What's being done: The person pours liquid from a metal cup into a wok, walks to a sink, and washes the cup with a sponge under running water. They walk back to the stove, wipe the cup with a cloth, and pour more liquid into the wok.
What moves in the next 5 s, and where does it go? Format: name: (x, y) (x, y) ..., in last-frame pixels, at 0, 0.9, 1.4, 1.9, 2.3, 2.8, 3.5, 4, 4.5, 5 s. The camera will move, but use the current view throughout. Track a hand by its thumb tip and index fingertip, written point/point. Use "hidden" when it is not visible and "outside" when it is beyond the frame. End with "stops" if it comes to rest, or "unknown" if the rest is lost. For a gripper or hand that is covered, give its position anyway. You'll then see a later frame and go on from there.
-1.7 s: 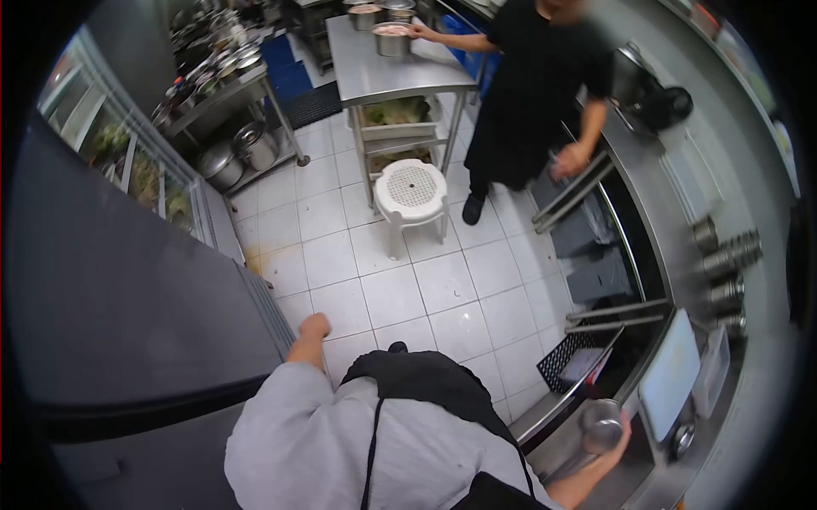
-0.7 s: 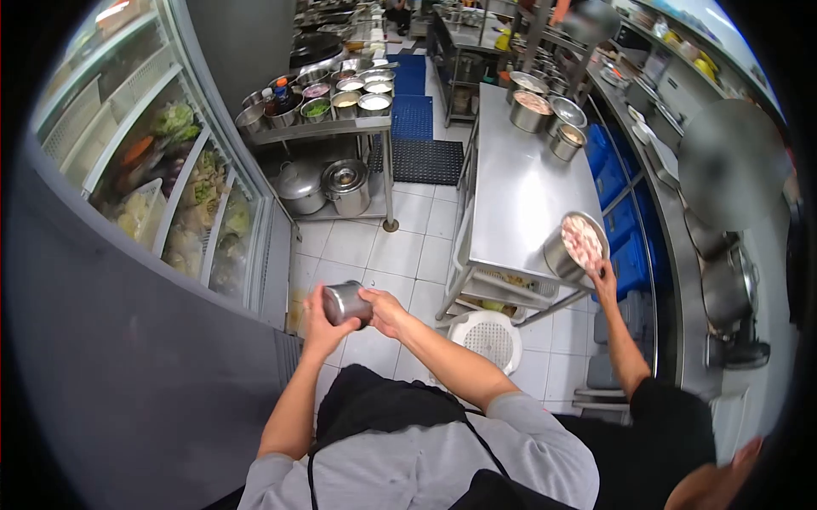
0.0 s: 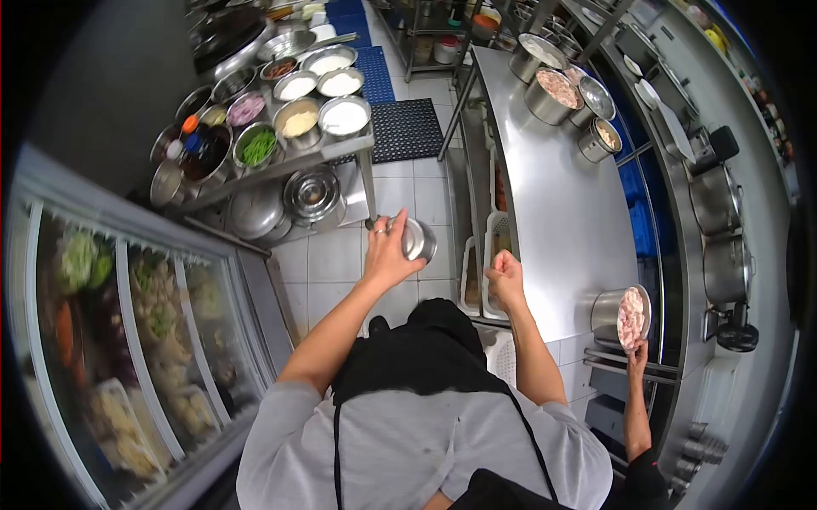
stainless steel cup: (416, 241) (409, 65) (385, 16) (368, 20) (369, 5) outside outside outside outside outside
crumpled pale green cloth: hidden hidden hidden hidden hidden hidden (408, 1) (392, 3) outside outside
left hand: (421, 263)/(401, 210) (420, 73)/(393, 56) (396, 16)/(366, 13) (376, 18)/(350, 19) (374, 1)/(350, 7) outside outside/(339, 1) outside outside outside
right hand: (485, 269)/(501, 273) (477, 70)/(475, 68) (425, 32)/(432, 39) (418, 32)/(418, 31) (399, 13)/(400, 14) (385, 4)/(386, 7) (398, 3)/(406, 1) (392, 3)/(393, 6) outside outside

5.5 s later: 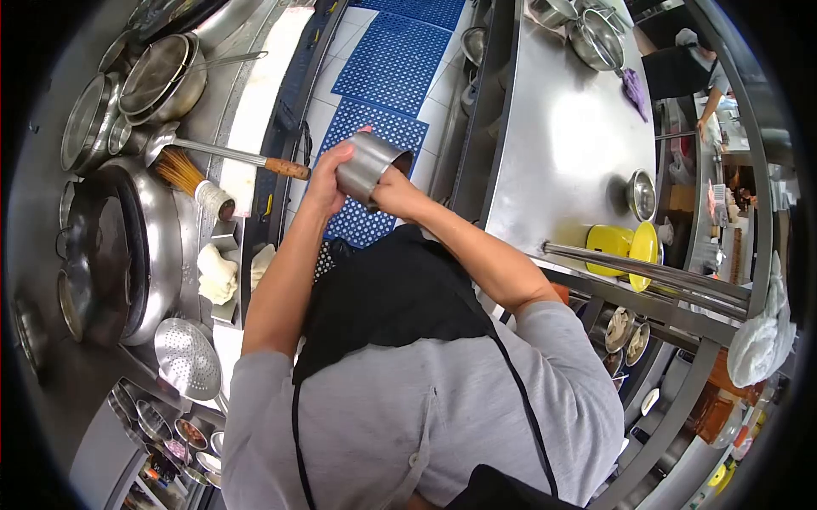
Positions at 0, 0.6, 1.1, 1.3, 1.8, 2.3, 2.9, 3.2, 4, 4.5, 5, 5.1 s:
stainless steel cup: (373, 167) (365, 156) (382, 169) (358, 157) (353, 170) (370, 171) (375, 159) (344, 154) (354, 135) (377, 141) stops
crumpled pale green cloth: (399, 159) (381, 167) (405, 215) (383, 188) (413, 171) (389, 165) (419, 167) (433, 168) (400, 112) (422, 110) (430, 120) (428, 109)
left hand: (349, 146)/(369, 133) (359, 151)/(359, 123) (388, 191)/(374, 122) (338, 150)/(352, 123) (312, 149)/(352, 134) (357, 144)/(359, 146) (365, 161)/(365, 122) (292, 147)/(343, 140) (376, 139)/(341, 123) (375, 143)/(349, 125) (385, 144)/(354, 120) (393, 152)/(358, 124)
right hand: (356, 191)/(349, 175) (358, 167)/(346, 163) (403, 129)/(368, 140) (371, 214)/(361, 189) (416, 188)/(404, 161) (360, 175)/(353, 167) (362, 202)/(355, 181) (431, 169)/(430, 159) (372, 153)/(390, 118) (408, 119)/(398, 124) (432, 120)/(415, 121) (424, 129)/(409, 129)

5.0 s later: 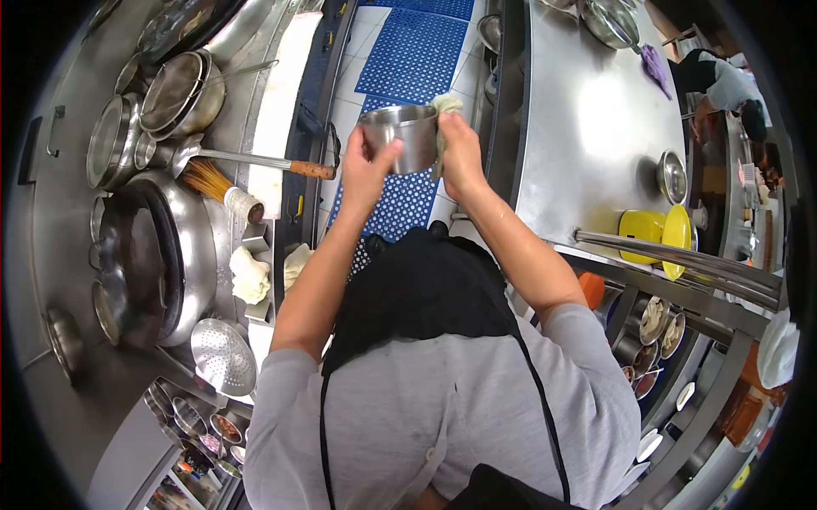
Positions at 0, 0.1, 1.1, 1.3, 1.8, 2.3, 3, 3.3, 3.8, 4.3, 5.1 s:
stainless steel cup: (400, 138) (393, 140) (382, 140) (406, 154) (364, 147) (383, 147) (415, 175) (369, 143) (399, 165) (376, 161) (364, 222)
crumpled pale green cloth: (446, 112) (441, 101) (410, 199) (417, 186) (433, 152) (427, 159) (376, 129) (412, 205) (413, 129) (441, 158) (466, 186)
left hand: (400, 139)/(370, 118) (410, 146)/(374, 122) (417, 176)/(336, 123) (426, 198)/(357, 127) (394, 178)/(331, 134) (407, 182)/(355, 127) (436, 204)/(396, 132) (402, 178)/(328, 135) (379, 167)/(369, 146) (406, 198)/(334, 148) (387, 250)/(334, 211)
right hand: (447, 112)/(430, 114) (439, 121)/(425, 122) (437, 147)/(391, 147) (449, 121)/(404, 123) (447, 135)/(424, 135) (441, 126)/(408, 128) (440, 123)/(398, 138) (416, 161)/(388, 172) (433, 131)/(419, 132) (413, 137)/(374, 145) (472, 181)/(477, 180)

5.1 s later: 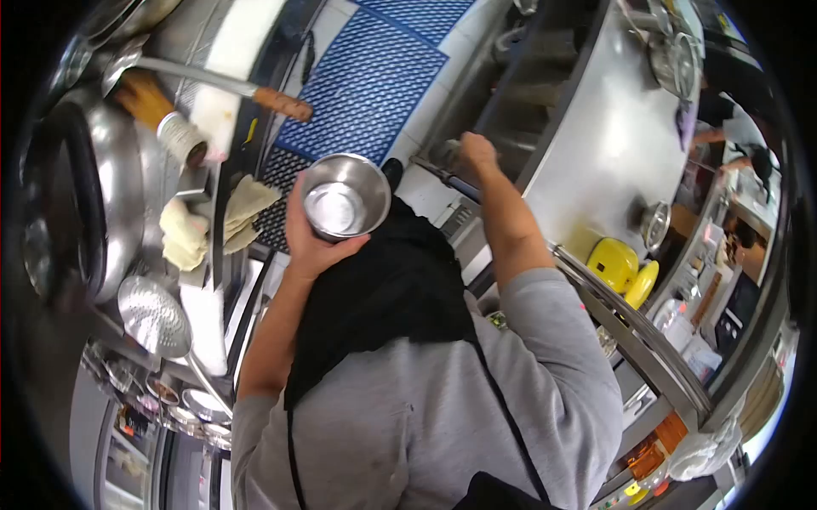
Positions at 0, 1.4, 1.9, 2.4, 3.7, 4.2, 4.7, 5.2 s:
stainless steel cup: (345, 196) (420, 190) (329, 243) (276, 311) (180, 367) (143, 344) (200, 370) (204, 350)
long pale yellow towel: (246, 210) (262, 264) (229, 361) (229, 361) hidden hidden hidden hidden
long metal ladle with wooden handle: (207, 78) (207, 78) (207, 78) (207, 78) (172, 69) hidden hidden (113, 66)
left hand: (367, 237)/(306, 174) (249, 241)/(253, 234) (296, 279)/(293, 282) (245, 357)/(236, 317) (172, 380)/(170, 344) (145, 364)/(134, 321) (205, 394)/(185, 355) (195, 364)/(185, 332)
right hand: (462, 148)/(468, 147) (441, 163)/(395, 175) (337, 214)/(304, 235) (264, 272)/(260, 273) (246, 119)/(239, 84) unknown

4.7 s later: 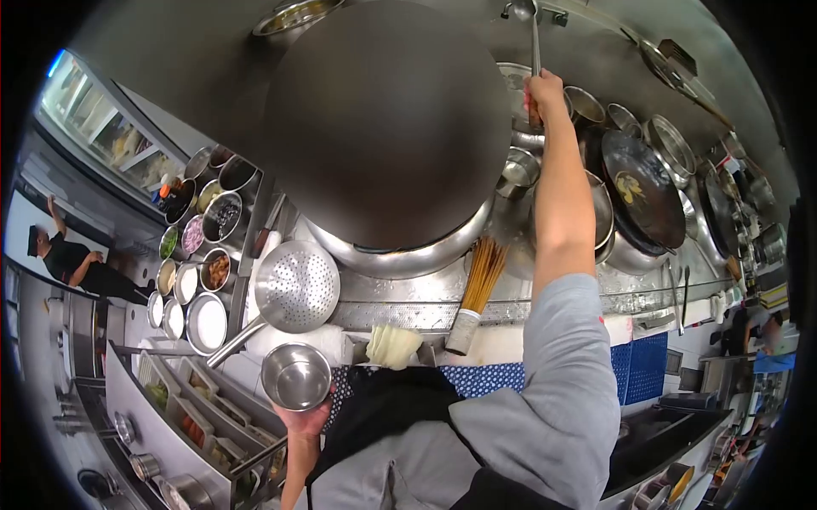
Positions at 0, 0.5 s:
long metal ladle with wooden handle: (535, 54) (523, 259)
left hand: (272, 379)/(305, 361) (282, 353)/(310, 345)
right hand: (525, 76)/(527, 76) (494, 327)/(514, 303)

